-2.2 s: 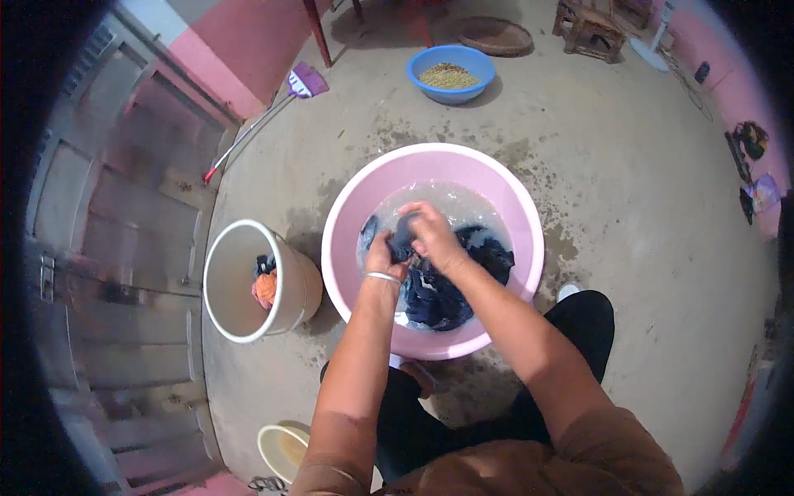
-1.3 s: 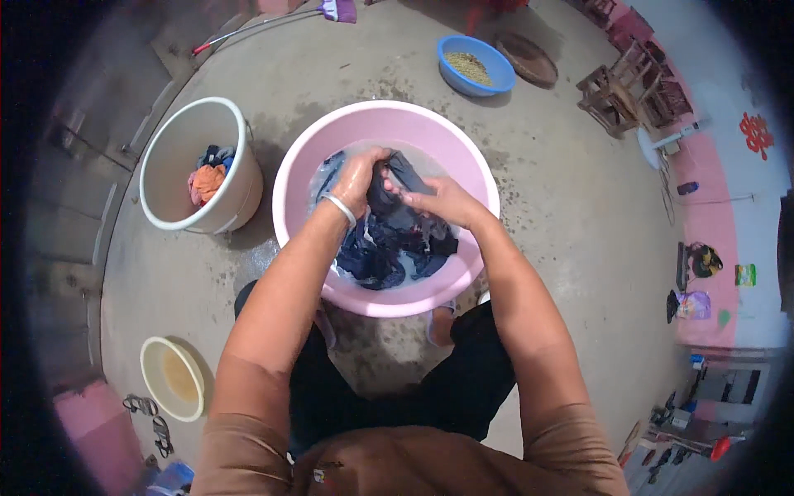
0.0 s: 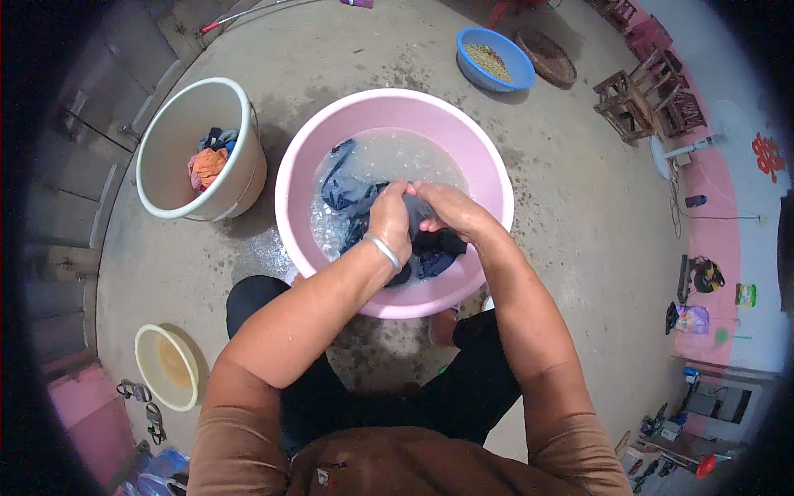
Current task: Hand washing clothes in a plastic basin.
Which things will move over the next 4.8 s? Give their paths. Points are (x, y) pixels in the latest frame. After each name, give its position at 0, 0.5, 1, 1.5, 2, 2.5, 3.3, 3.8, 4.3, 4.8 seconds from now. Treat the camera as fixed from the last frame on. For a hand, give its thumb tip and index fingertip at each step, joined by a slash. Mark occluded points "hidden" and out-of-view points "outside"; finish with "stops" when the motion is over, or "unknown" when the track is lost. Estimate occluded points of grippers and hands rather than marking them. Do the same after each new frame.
gray garment: (417, 213) (420, 188) (418, 193) (416, 198) (434, 174) (439, 168) (430, 194) (428, 203) (426, 213) (407, 215)
left hand: (398, 177)/(406, 189) (396, 162)/(424, 179) (392, 162)/(409, 166) (404, 147)/(412, 161) (416, 150)/(422, 153) (406, 150)/(412, 157) (426, 151)/(431, 157) (400, 144)/(418, 160) (402, 150)/(420, 159) (391, 146)/(413, 159)
right hand: (422, 182)/(415, 205) (439, 163)/(425, 176) (390, 186)/(396, 187) (419, 159)/(424, 179) (456, 157)/(447, 174) (469, 144)/(457, 158) (443, 144)/(437, 152) (402, 161)/(412, 180) (405, 150)/(406, 165) (404, 165)/(405, 174)

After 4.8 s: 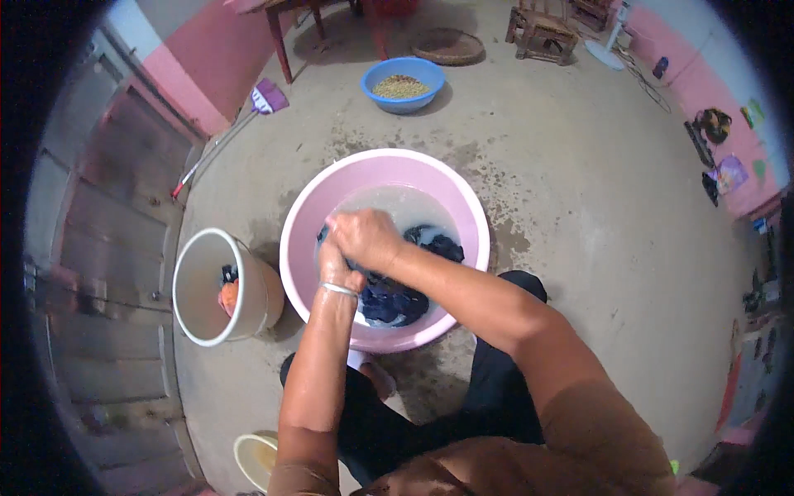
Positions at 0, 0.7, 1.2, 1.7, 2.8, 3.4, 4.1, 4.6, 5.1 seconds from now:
gray garment: (357, 267) (308, 246) (336, 251) (333, 253) (355, 245) (327, 281) (354, 242) (324, 243) (340, 246)
left hand: (321, 225)/(342, 223) (283, 227)/(306, 218) (313, 213)/(337, 218) (309, 230)/(321, 234) (342, 235)/(343, 231) (318, 226)/(333, 226) (341, 241)/(345, 242) (316, 226)/(331, 229) (306, 217)/(327, 216)
right hand: (321, 237)/(332, 241) (306, 264)/(310, 257) (327, 218)/(339, 227) (333, 242)/(339, 239) (343, 203)/(356, 212) (322, 277)/(324, 257) (343, 232)/(354, 233) (320, 259)/(323, 259) (343, 220)/(354, 221)

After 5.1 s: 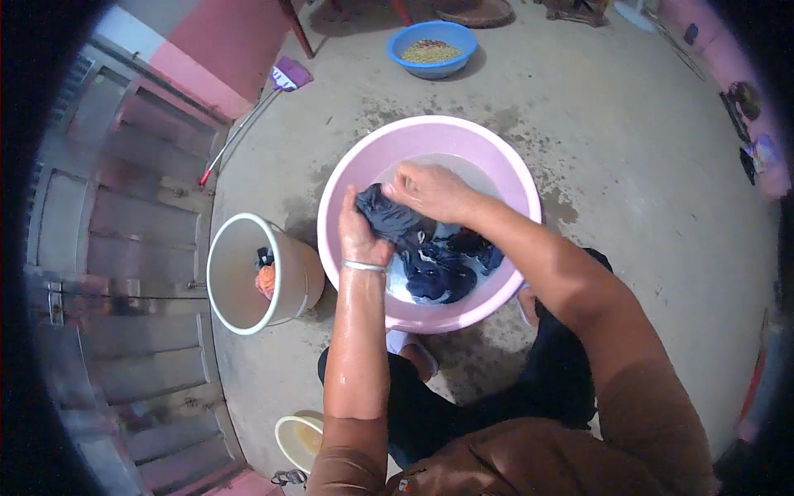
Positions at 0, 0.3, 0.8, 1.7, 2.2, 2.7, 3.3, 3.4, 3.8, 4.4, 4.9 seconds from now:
gray garment: (391, 217) (407, 205) (391, 219) (359, 247) (397, 225) (418, 202) (402, 210) (399, 211) (387, 217) (410, 199) (402, 186)
left hand: (351, 187)/(375, 184) (375, 196)/(384, 195) (364, 193)/(378, 194) (343, 205)/(361, 204) (373, 187)/(386, 194) (400, 225)/(399, 221) (372, 204)/(383, 202) (379, 202)/(390, 200) (365, 204)/(361, 193) (370, 208)/(393, 200) (357, 199)/(366, 196)
right hand: (394, 188)/(406, 189) (410, 186)/(405, 179) (361, 213)/(373, 216) (359, 252)/(359, 244) (399, 181)/(412, 186) (424, 174)/(420, 171) (367, 213)/(374, 214) (368, 218)/(370, 216) (402, 228)/(402, 217) (421, 174)/(402, 167) (422, 151)/(410, 159)

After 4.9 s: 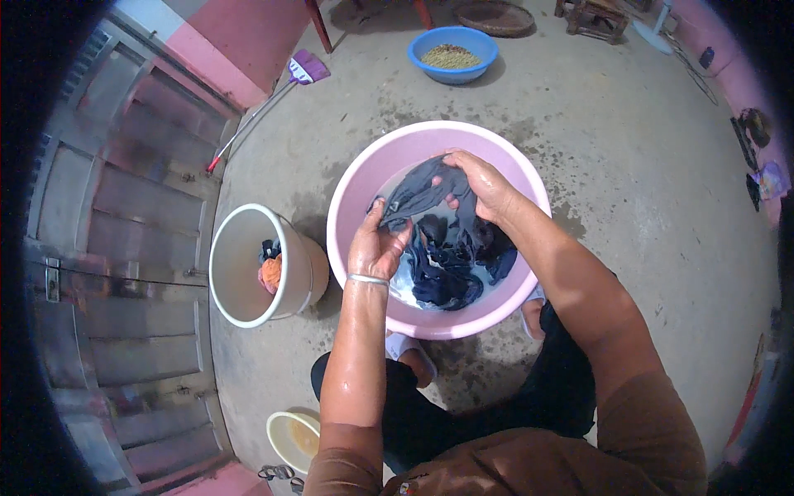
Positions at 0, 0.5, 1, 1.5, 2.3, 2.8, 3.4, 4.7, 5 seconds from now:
gray garment: (424, 191) (412, 229) (435, 216) (430, 227) (386, 229) (419, 233) (424, 238) (405, 233) (418, 230)
left hand: (378, 201)/(386, 198) (388, 196)/(406, 193) (425, 208)/(434, 212) (419, 241)/(413, 232) (350, 200)/(359, 200) (384, 193)/(398, 195) (412, 241)/(412, 231) (375, 200)/(390, 199) (392, 204)/(404, 202)
right hand: (448, 158)/(435, 165) (395, 195)/(404, 203) (431, 165)/(435, 181) (426, 204)/(427, 196) (417, 248)/(422, 245) (388, 208)/(398, 214) (419, 210)/(434, 219) (430, 238)/(431, 223) (435, 210)/(431, 205)

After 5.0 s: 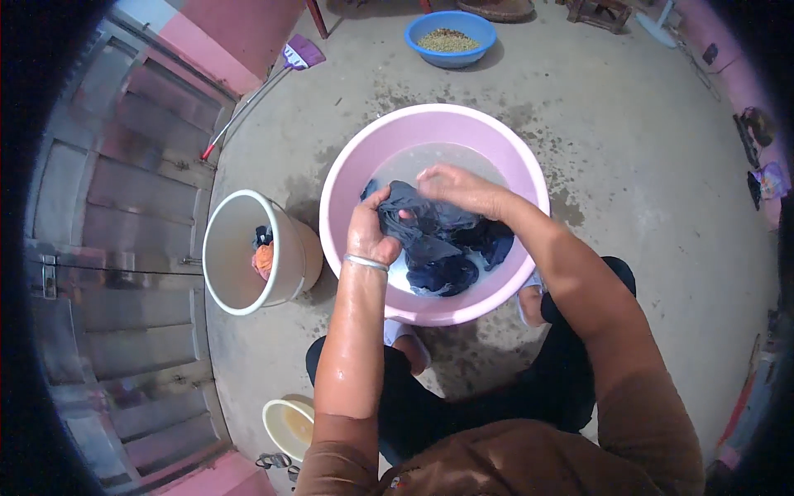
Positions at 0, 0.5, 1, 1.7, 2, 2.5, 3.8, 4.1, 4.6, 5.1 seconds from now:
gray garment: (412, 213) (400, 219) (431, 211) (387, 208) (402, 206) (427, 202) (410, 214) (407, 211) (436, 219) (400, 221)
left hand: (385, 187)/(397, 184) (390, 185)/(403, 187) (420, 184)/(443, 196) (385, 189)/(398, 192) (396, 182)/(416, 185) (446, 205)/(423, 183) (380, 177)/(383, 179) (383, 191)/(391, 189) (439, 193)/(444, 207) (382, 200)/(389, 200)
right hand: (429, 193)/(425, 188) (406, 205)/(400, 202) (419, 170)/(425, 178) (397, 205)/(404, 214) (401, 192)/(407, 197) (442, 158)/(425, 178) (426, 218)/(417, 217) (397, 220)/(399, 218) (421, 157)/(430, 173) (407, 228)/(397, 216)

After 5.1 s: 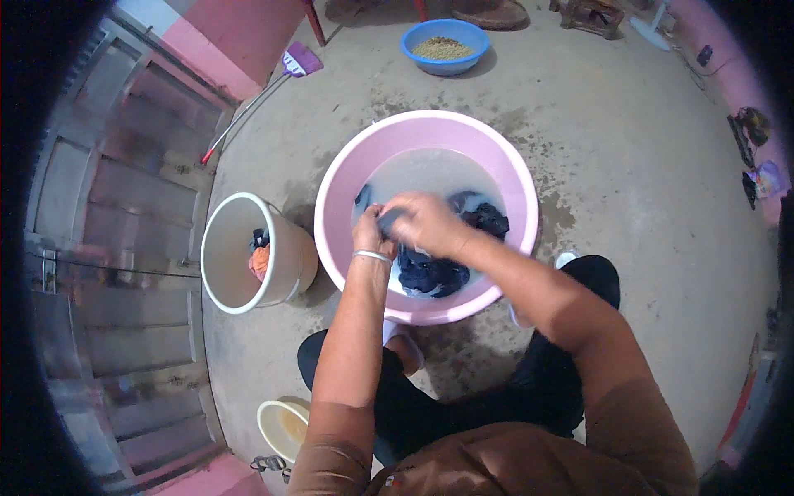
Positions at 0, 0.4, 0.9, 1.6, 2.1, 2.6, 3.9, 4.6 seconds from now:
gray garment: (391, 221) (406, 200) (422, 179) (411, 197) (391, 200) (423, 194) (411, 218) (386, 224)
left hand: (375, 201)/(382, 201) (383, 179)/(391, 187) (406, 214)/(413, 219) (406, 180)/(418, 181) (385, 188)/(403, 193) (398, 193)/(411, 206) (432, 237)/(426, 248) (383, 251)/(373, 249)
right hand: (396, 225)/(387, 214) (417, 176)/(425, 178) (444, 187)/(448, 182) (419, 179)/(425, 186) (379, 212)/(382, 210) (441, 193)/(446, 189) (388, 195)/(385, 202) (394, 188)/(388, 205)

